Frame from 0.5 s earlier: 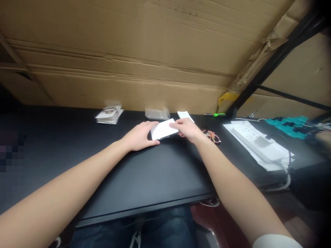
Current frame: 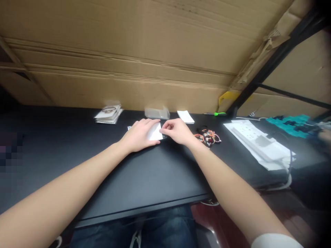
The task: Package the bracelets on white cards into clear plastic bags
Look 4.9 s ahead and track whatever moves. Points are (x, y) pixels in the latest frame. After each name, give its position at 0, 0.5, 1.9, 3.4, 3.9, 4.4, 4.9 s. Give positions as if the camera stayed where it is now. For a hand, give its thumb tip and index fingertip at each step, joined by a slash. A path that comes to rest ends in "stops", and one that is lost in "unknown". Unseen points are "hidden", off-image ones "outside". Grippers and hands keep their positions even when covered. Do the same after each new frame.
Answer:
red cord bracelet: hidden hidden (181, 136) (166, 137) (165, 132) (162, 135) (154, 130)
right hand: (163, 130)/(164, 132) (163, 132)/(160, 125) (184, 137)/(184, 135) (162, 136)/(163, 139) (162, 135)/(162, 138) (160, 133)/(160, 137) (162, 128)/(164, 121)

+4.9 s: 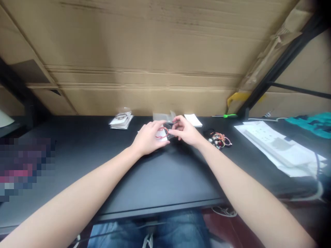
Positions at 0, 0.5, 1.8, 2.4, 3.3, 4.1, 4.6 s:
clear plastic bag: (158, 135) (161, 138) (161, 135) (163, 140) stops
white backing card: (159, 135) (162, 139) (161, 135) (163, 141) stops
red cord bracelet: (162, 134) hidden (159, 135) (163, 142) (162, 140) (163, 140) (163, 143)
left hand: (168, 141)/(167, 123) (169, 142)/(171, 124) (169, 136)/(158, 113) (158, 126)/(161, 125) (158, 126)/(159, 124) (160, 127)/(160, 121) (166, 137)/(167, 131)
right hand: (170, 132)/(171, 125) (164, 134)/(162, 133) (167, 130)/(170, 119) (169, 128)/(167, 124) (164, 140)/(160, 133) (163, 141)/(161, 132) (164, 138)/(161, 133)

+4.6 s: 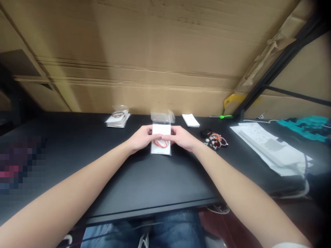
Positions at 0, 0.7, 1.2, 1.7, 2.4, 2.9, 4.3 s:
left hand: (164, 137)/(165, 130) (160, 130)/(161, 131) (157, 126)/(160, 124) (158, 132)/(157, 129) (159, 132)/(162, 131) (157, 136)/(161, 134) (157, 135)/(161, 134)
right hand: (162, 137)/(159, 132) (166, 131)/(166, 135) (166, 130)/(163, 126) (169, 130)/(165, 127) (166, 133)/(167, 138) (166, 133)/(170, 139) (171, 131)/(168, 131)

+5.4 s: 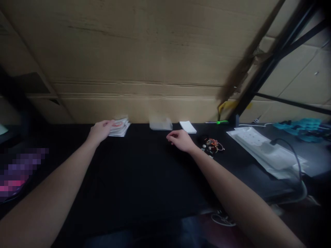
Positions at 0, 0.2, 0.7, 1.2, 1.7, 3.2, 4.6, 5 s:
clear plastic bag: hidden hidden hidden hidden (164, 124) (157, 135) (155, 147) (156, 147)
white backing card: hidden hidden hidden (187, 125) (187, 126) (159, 135) (168, 141) (163, 137)
left hand: (113, 122)/(112, 124) (124, 119)/(120, 114) (159, 129)/(160, 128) (159, 126)/(159, 127) (160, 129)/(160, 128) (158, 137)/(159, 138) (155, 149)/(160, 145) (152, 138)/(155, 133)
right hand: (169, 138)/(167, 140) (173, 134)/(172, 136) (185, 132)/(193, 127) (187, 129)/(194, 126) (188, 127)/(193, 125) (157, 142)/(165, 116) (175, 138)/(178, 145) (170, 133)/(174, 139)

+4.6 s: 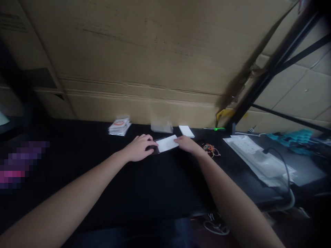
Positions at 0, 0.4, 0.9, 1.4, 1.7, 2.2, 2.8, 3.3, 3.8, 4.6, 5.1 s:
white backing card: (167, 143) (162, 139) (157, 145) (153, 149) (152, 149) (152, 152) (157, 146) (157, 145) (154, 141) (154, 148) (152, 150)
black bracelet: hidden hidden hidden hidden hidden hidden hidden (201, 143) (164, 143) (163, 142) (159, 143)
left hand: (155, 150)/(159, 146) (153, 139)/(155, 135) (154, 139)/(156, 136) (154, 138)/(155, 135) (153, 138)/(155, 135) (160, 143)/(159, 134) (160, 153)/(162, 137) (158, 148)/(160, 139) (157, 144)/(157, 136) (155, 139)/(157, 134) (160, 149)/(162, 138)
right hand: (174, 140)/(177, 147) (170, 135)/(173, 142) (166, 138)/(168, 140) (164, 144)/(166, 141) (165, 142)/(166, 143) (163, 147)/(164, 151) (164, 143)/(165, 147) (199, 140)/(198, 140) (165, 140)/(164, 141) (163, 140)/(164, 137) (158, 146)/(159, 138)

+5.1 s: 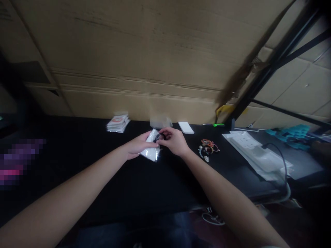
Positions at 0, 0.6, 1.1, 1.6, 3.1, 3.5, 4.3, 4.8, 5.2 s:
clear plastic bag: (152, 145) (154, 147) (154, 140) (156, 144) (160, 138) (148, 137) (134, 124) stops
white backing card: (151, 146) (154, 148) (154, 142) (156, 145) (160, 138) (148, 137) (134, 124) stops
black bracelet: (158, 139) (155, 142) (153, 145) (155, 146) (158, 138) (146, 139) (134, 124) stops
left hand: (159, 145)/(161, 134) (162, 146)/(163, 139) (160, 138)/(160, 133) (154, 132)/(157, 129) (159, 144)/(156, 128) (154, 148)/(153, 144) (155, 130)/(158, 122) (160, 128)/(160, 127) (160, 121)/(160, 121)
right hand: (158, 142)/(159, 134) (157, 141)/(163, 122) (161, 136)/(163, 124) (162, 135)/(160, 129) (164, 132)/(163, 136) (164, 132)/(166, 136) (185, 128)/(192, 126) stops

